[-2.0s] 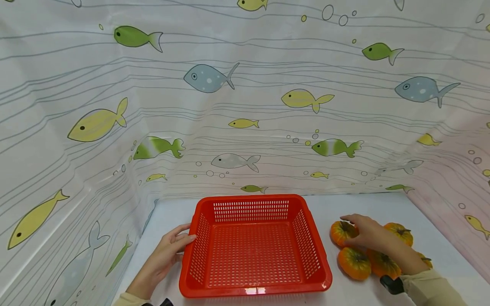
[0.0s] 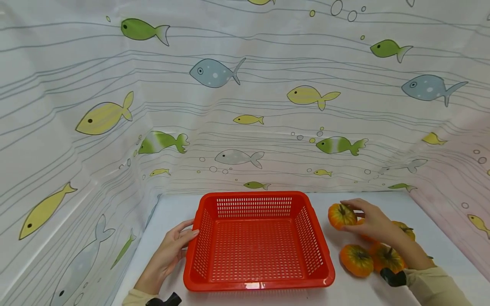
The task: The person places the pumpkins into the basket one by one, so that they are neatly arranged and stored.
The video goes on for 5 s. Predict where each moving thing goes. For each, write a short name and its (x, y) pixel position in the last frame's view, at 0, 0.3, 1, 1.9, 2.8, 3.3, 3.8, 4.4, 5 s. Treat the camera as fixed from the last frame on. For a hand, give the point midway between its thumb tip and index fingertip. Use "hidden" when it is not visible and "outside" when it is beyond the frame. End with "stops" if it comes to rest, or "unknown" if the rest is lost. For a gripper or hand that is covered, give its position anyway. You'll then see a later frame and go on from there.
small orange pumpkin: (342, 216) (339, 213) (325, 208) (293, 207) (264, 211) (249, 216) (238, 221) (231, 225) (229, 225)
right hand: (337, 217) (334, 213) (320, 208) (287, 208) (258, 213) (242, 219) (230, 223) (225, 226) (222, 228)

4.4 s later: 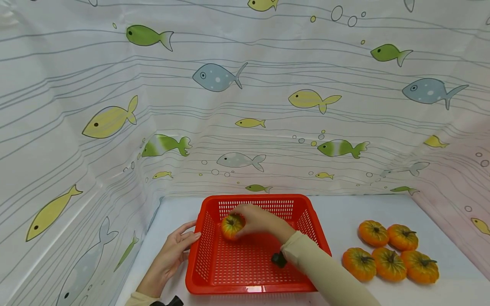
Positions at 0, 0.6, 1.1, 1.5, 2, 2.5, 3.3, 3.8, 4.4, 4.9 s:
right hand: (227, 228) (224, 230) (224, 230) (224, 230) (226, 227) (227, 222) (231, 214) (237, 210) (252, 206) (269, 204)

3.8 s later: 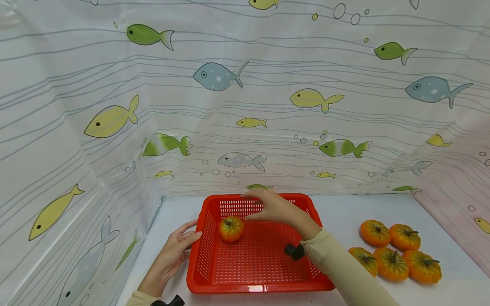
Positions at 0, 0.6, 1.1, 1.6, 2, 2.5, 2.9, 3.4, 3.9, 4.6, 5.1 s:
right hand: (238, 210) (253, 206) (270, 204) (290, 204) (306, 205) (326, 213) (343, 219) (360, 225) (365, 229) stops

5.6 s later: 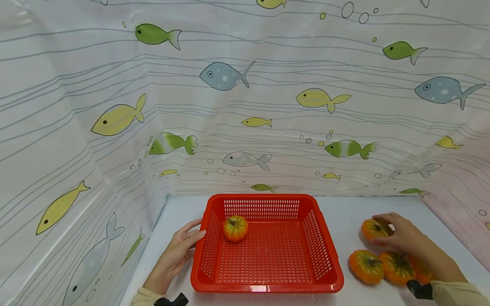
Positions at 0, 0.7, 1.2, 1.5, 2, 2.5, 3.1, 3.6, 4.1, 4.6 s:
small orange pumpkin: (376, 231) (367, 222) (359, 216) (354, 213) (343, 208) (331, 207) (316, 207) (300, 208) (288, 208) (278, 212)
right hand: (369, 230) (360, 222) (352, 215) (347, 212) (337, 209) (324, 208) (308, 208) (294, 208) (281, 210) (270, 215)

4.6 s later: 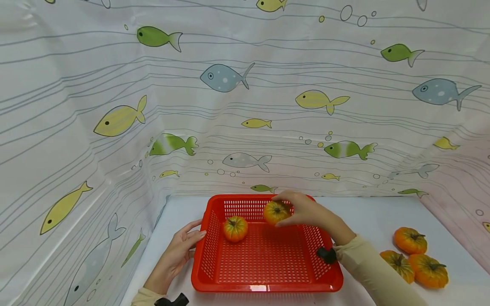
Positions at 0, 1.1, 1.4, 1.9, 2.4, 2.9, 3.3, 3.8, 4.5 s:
small orange pumpkin: (277, 212) (265, 224) (263, 225) (261, 227) stops
right hand: (269, 215) (257, 225) (255, 227) (254, 229) (254, 230) (252, 230) (253, 229) (253, 229) (255, 226)

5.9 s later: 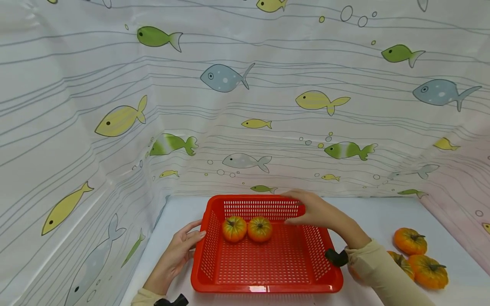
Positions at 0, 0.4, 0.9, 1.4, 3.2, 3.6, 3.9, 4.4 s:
small orange pumpkin: (410, 241) (410, 241) (410, 241) (410, 241) hidden (408, 241) (406, 237) (397, 228)
right hand: (279, 210) (293, 210) (323, 211) (349, 212) unknown

